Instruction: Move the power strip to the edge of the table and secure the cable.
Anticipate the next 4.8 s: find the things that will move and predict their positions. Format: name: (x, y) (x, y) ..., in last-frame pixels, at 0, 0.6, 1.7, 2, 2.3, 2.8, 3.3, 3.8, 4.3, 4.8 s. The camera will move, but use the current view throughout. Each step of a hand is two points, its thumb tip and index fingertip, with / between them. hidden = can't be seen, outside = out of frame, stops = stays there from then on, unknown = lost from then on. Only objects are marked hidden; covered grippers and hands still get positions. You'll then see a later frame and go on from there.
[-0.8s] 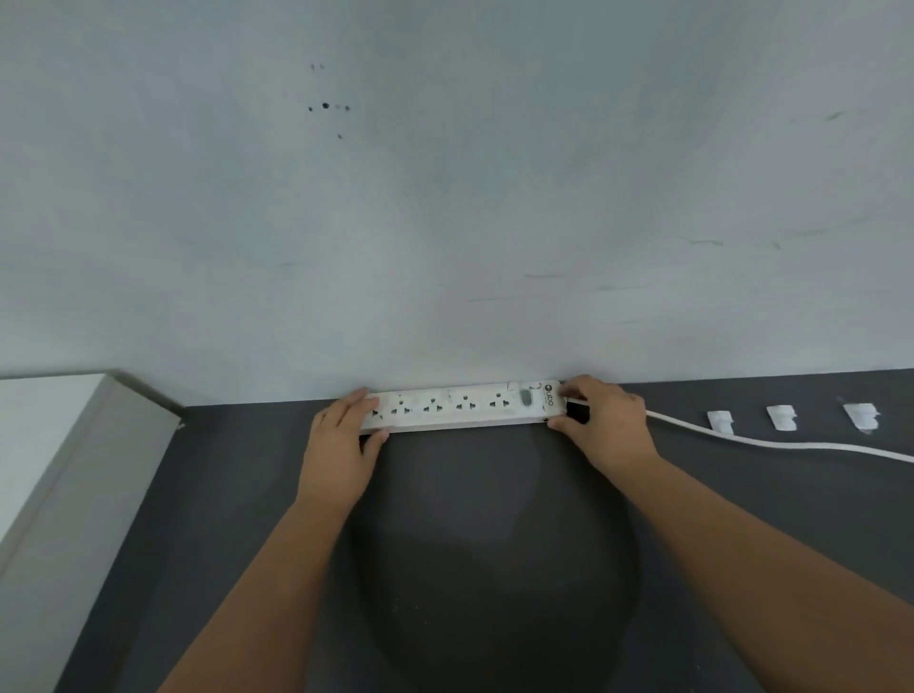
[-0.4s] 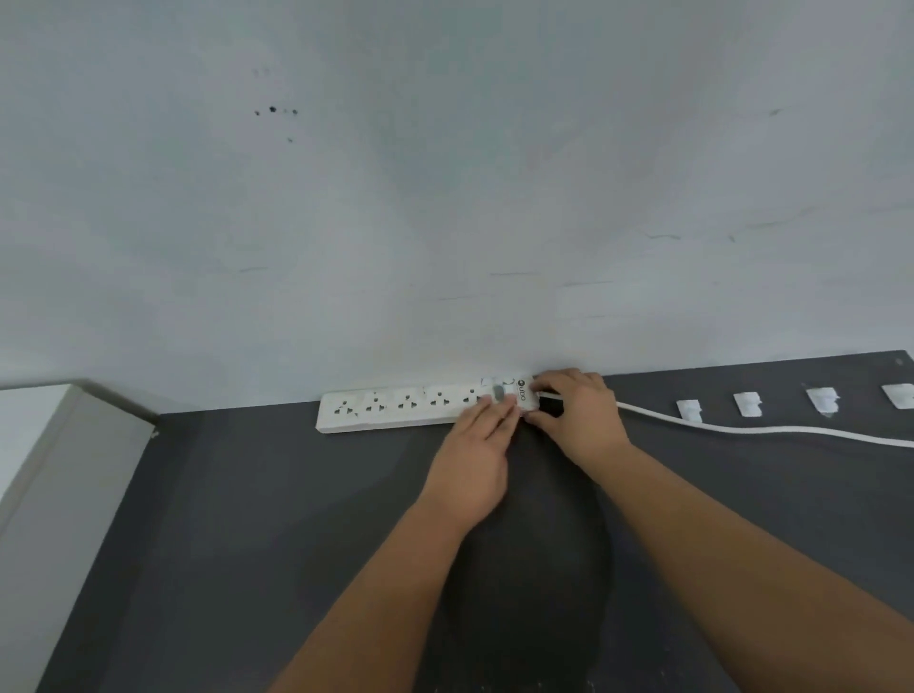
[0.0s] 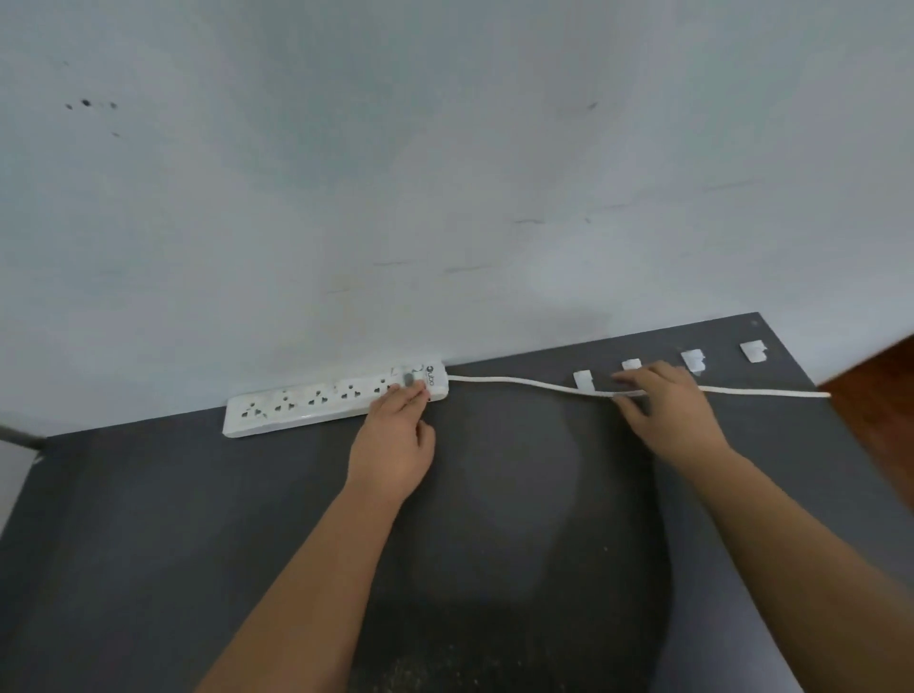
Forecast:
white power strip: (337, 399) (318, 411) stops
white power cable: (628, 393) (627, 392) (623, 381) (621, 379) (624, 379) (625, 375) (637, 378) (650, 377) (650, 361) (673, 360)
left hand: (419, 416)/(422, 382) (550, 408)/(547, 386) (593, 376)/(594, 379) (592, 377)/(592, 376) (590, 380)/(592, 383) (588, 371)/(596, 376) (600, 392)/(608, 361) (641, 361)/(636, 362) (640, 365)/(638, 362) (682, 362)/(677, 340)
right hand: (624, 402)/(620, 380) (639, 387)/(637, 389) (638, 381)/(638, 389) (637, 381)/(637, 382) (638, 382)/(636, 382) (640, 378)/(637, 378) (646, 391)/(660, 378) (677, 376)/(668, 374) (662, 362)/(655, 357) (727, 369)/(723, 355)

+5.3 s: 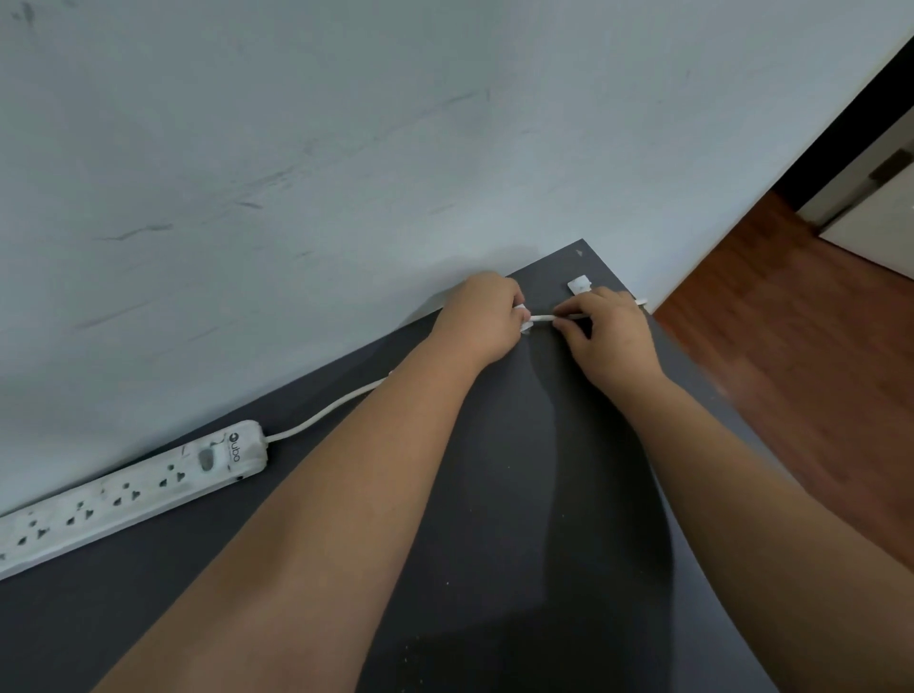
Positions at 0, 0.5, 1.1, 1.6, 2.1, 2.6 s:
white power cable: (538, 319) (543, 315) (536, 311) (552, 309) (591, 300) (593, 278)
left hand: (521, 307)/(519, 309) (515, 310)/(516, 304) (514, 305)/(516, 303) (539, 290)/(537, 276) (581, 280)/(582, 290) (574, 268)/(570, 272)
right hand: (560, 319)/(557, 313) (561, 315)/(554, 311) (559, 308)/(552, 306) (624, 291)/(613, 264) (620, 295)/(608, 289) (610, 272)/(604, 268)

